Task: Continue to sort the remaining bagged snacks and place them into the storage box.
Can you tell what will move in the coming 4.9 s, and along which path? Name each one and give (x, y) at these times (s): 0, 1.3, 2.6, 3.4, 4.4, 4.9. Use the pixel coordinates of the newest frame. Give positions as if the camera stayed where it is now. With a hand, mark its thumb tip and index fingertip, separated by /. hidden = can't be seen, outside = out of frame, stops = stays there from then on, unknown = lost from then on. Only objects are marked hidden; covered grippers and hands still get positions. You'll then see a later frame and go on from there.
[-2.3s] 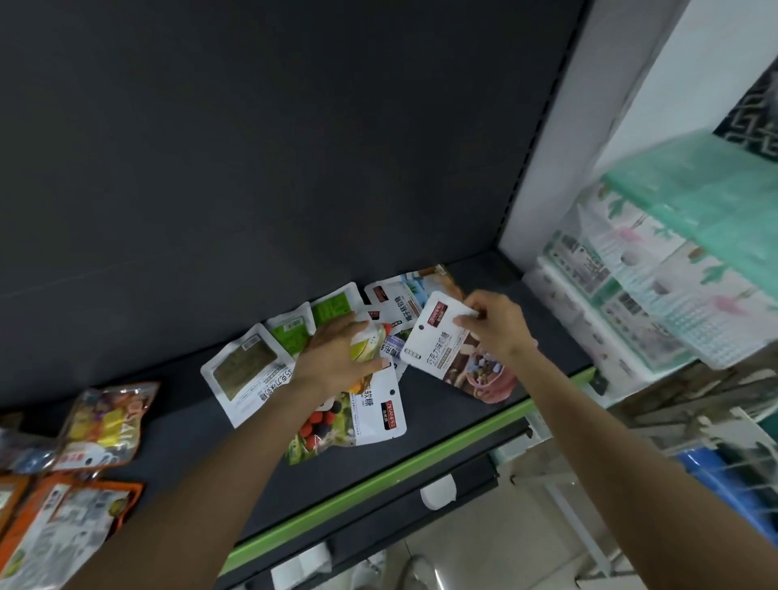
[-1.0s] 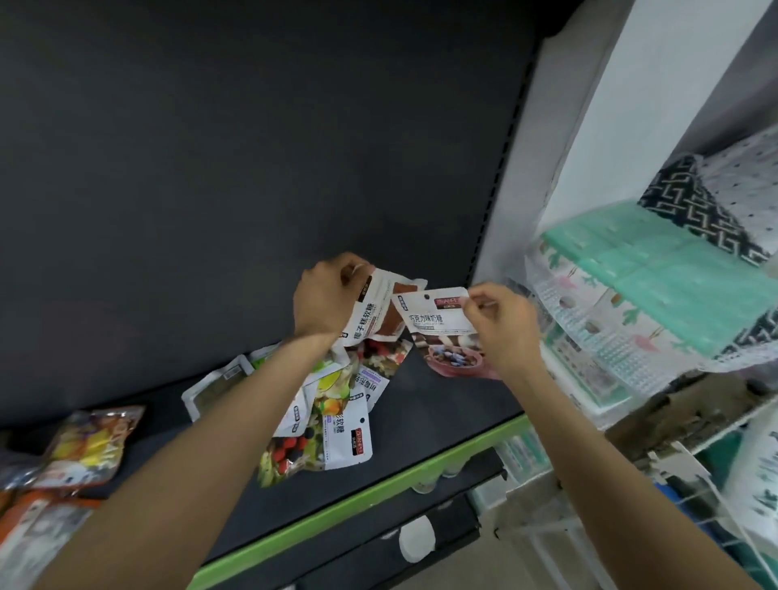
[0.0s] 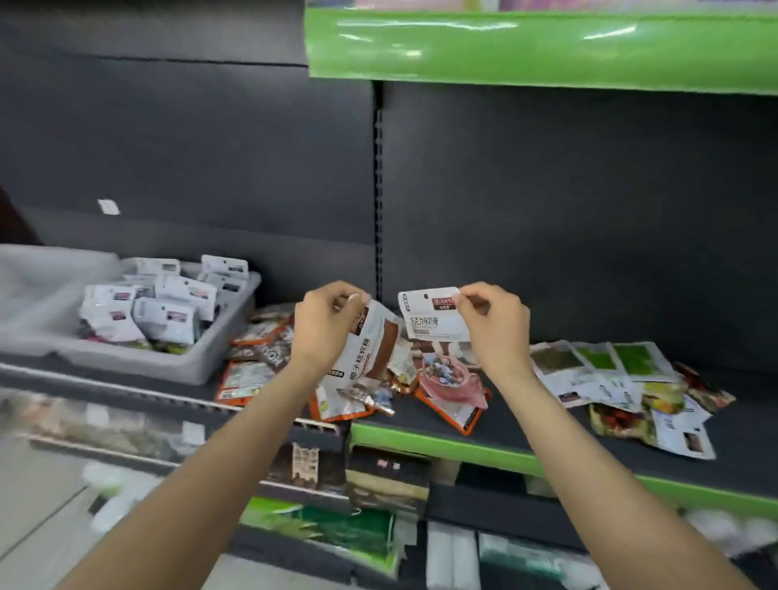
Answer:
white candy pouch with pink bowl picture: (442, 347) (52, 250) (74, 260) (5, 232) (59, 305) (59, 305)
white candy pouch with brown back panel: (368, 344) (18, 282) (67, 312) (77, 320) hidden hidden
left hand: (362, 295)/(368, 303) outside (77, 284)/(96, 273) (63, 283)/(77, 279) (108, 269)/(125, 260) (393, 362)/(406, 352)
right hand: (457, 297)/(452, 299) (65, 214)/(66, 212) (94, 226)/(97, 226) (39, 193)/(25, 190) (158, 285)/(165, 274) (427, 403)/(443, 382)

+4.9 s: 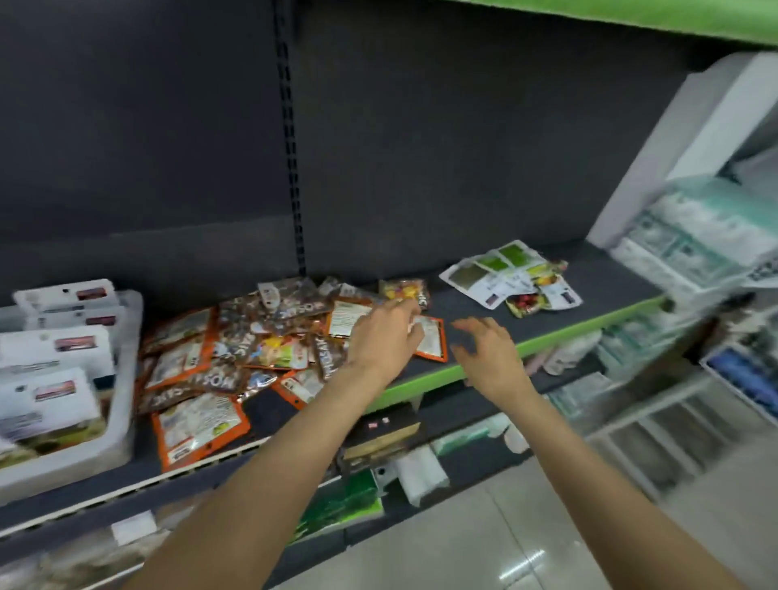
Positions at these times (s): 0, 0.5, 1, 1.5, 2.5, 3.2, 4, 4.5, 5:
white candy pouch with pink bowl picture and olive back: (472, 280) (472, 280) (472, 280) (472, 280) (507, 258) (412, 307) (19, 370) outside (7, 416)
white fruit candy pouch with green back panel: (517, 255) (517, 255) (517, 255) (517, 255) (543, 247) (449, 253) (119, 300) (45, 303) outside
left hand: (418, 318)/(419, 306) (536, 283)/(532, 276) (527, 288)/(507, 265) (513, 300)/(493, 273) (505, 236)/(503, 234) (403, 268)/(398, 263) outside outside outside
right hand: (454, 342)/(452, 319) (577, 303)/(575, 287) (564, 273)/(557, 260) (544, 281)/(538, 259) (551, 229)/(548, 225) (458, 230)/(455, 228) (138, 262)/(121, 263) (98, 264)/(67, 263) (52, 264)/(20, 261)

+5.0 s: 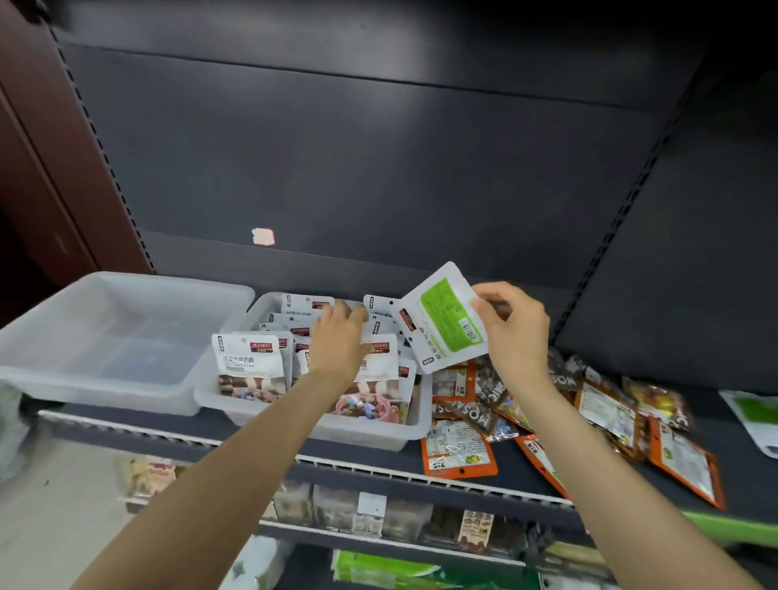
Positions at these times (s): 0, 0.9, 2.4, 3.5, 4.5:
white candy pouch with pink bowl picture and olive back: (370, 383) (353, 374) hidden hidden hidden
white fruit candy pouch with green back panel: (442, 317) (393, 375) (394, 391) stops
white candy pouches with yellow bowl picture and green back: (756, 416) (756, 416) (756, 416) (756, 416) outside
left hand: (368, 340)/(363, 314) (357, 388)/(359, 343) (622, 385)/(616, 369) outside outside
right hand: (478, 300)/(466, 294) (380, 396)/(412, 326) (666, 426)/(653, 409) outside outside

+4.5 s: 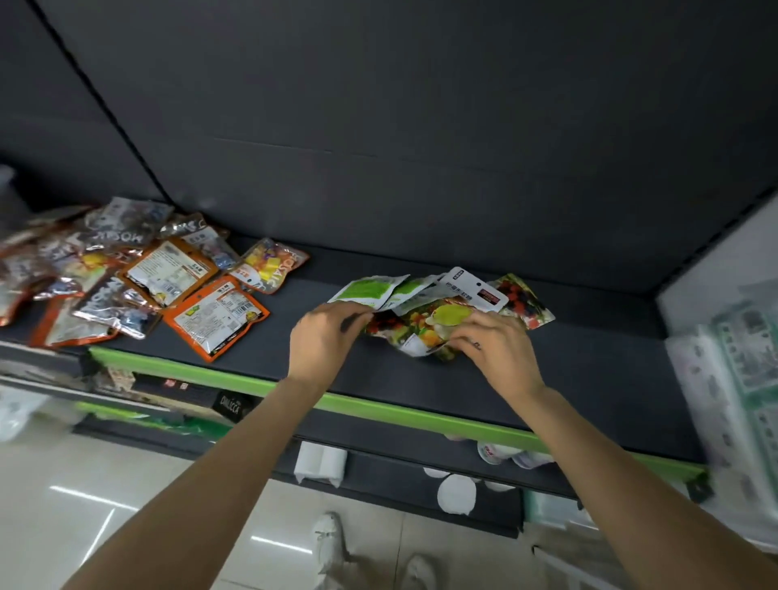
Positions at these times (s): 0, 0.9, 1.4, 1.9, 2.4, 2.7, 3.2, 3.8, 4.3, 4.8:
white candy pouches with yellow bowl picture and green back: (368, 293) (124, 301) outside outside outside outside outside outside stops
white candy pouch bunch with purple back panel: (428, 333) (207, 285) outside outside outside outside outside outside stops
left hand: (367, 314)/(369, 308) (21, 248)/(40, 244) outside outside outside outside outside outside outside outside/(15, 312)
right hand: (449, 346)/(450, 340) (176, 231)/(178, 234) outside outside outside outside outside outside outside (22, 377)/(73, 351)

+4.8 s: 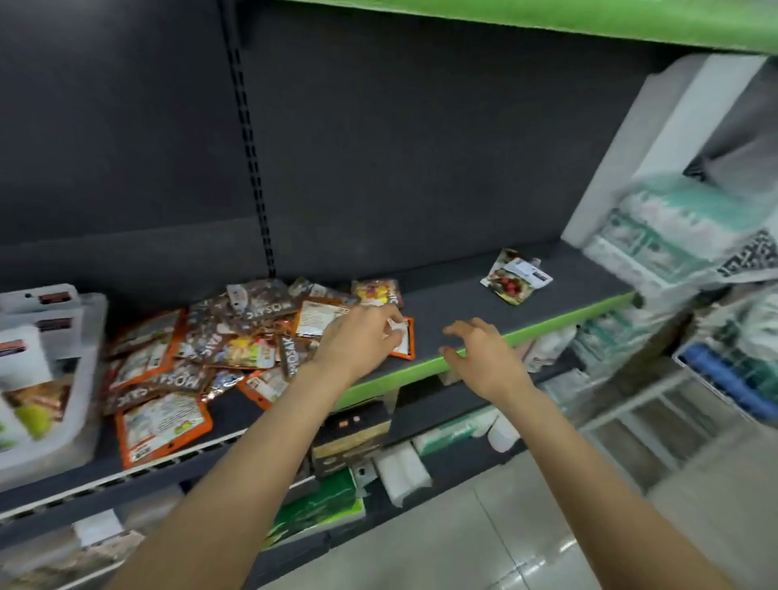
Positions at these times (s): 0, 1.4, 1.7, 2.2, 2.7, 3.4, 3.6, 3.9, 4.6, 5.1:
white candy pouch with berry picture: (519, 275) (489, 290) (488, 289) (473, 260) (421, 269) (76, 326) outside outside outside outside
white candy pouch with berry picture: hidden (528, 257) (524, 261) (527, 261) (471, 252) (200, 321) (98, 289) (13, 278) (13, 316) (13, 316)
left hand: (399, 326)/(401, 317) (501, 288)/(475, 267) (477, 275)/(481, 273) (471, 254)/(472, 253) (415, 262)/(415, 261) (0, 335)/(16, 327) outside outside outside outside
right hand: (443, 343)/(443, 325) (526, 268)/(513, 246) (513, 278)/(490, 252) (506, 251)/(506, 253) (471, 230)/(479, 232) (202, 270)/(203, 277) (101, 239)/(104, 246) (20, 226)/(23, 234) (16, 293)/(31, 267) outside/(3, 297)

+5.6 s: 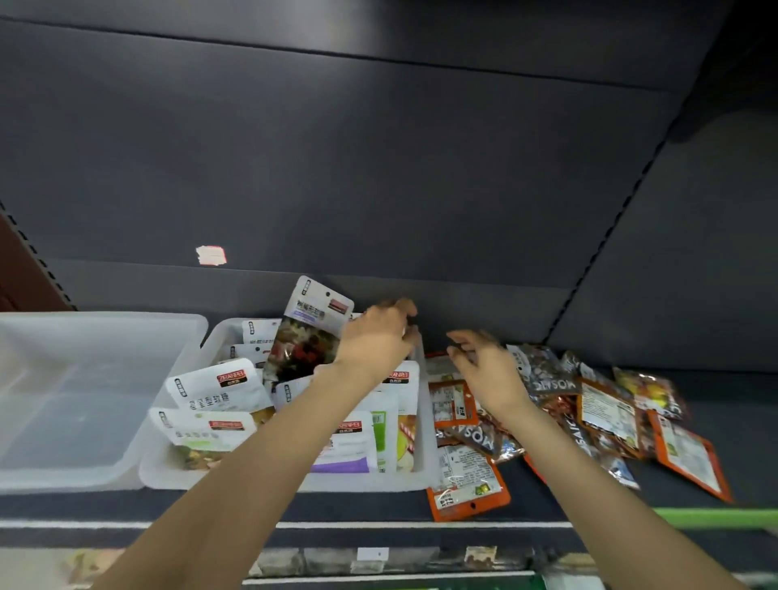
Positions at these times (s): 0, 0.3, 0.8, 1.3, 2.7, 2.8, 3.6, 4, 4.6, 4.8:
clear packet of colorful candy: hidden hidden hidden (497, 390) outside outside (77, 425) (106, 435) (96, 428) (96, 428)
orange snack packet with white label: hidden hidden hidden (551, 374) outside (13, 400) (105, 408) stops
left hand: (413, 320)/(412, 307) (505, 362)/(504, 346) (475, 420)/(459, 395) (483, 360)/(477, 355) outside outside (38, 384)/(25, 385) (68, 414)/(90, 393) (125, 399)/(151, 372) (294, 450)/(312, 425)
right hand: (452, 348)/(447, 331) (524, 382)/(521, 362) (533, 409)/(530, 368) (564, 359)/(562, 355) (4, 328)/(17, 333) (28, 339)/(41, 337) (117, 420)/(148, 370) (124, 426)/(141, 379) (177, 414)/(191, 376) (345, 468)/(355, 425)

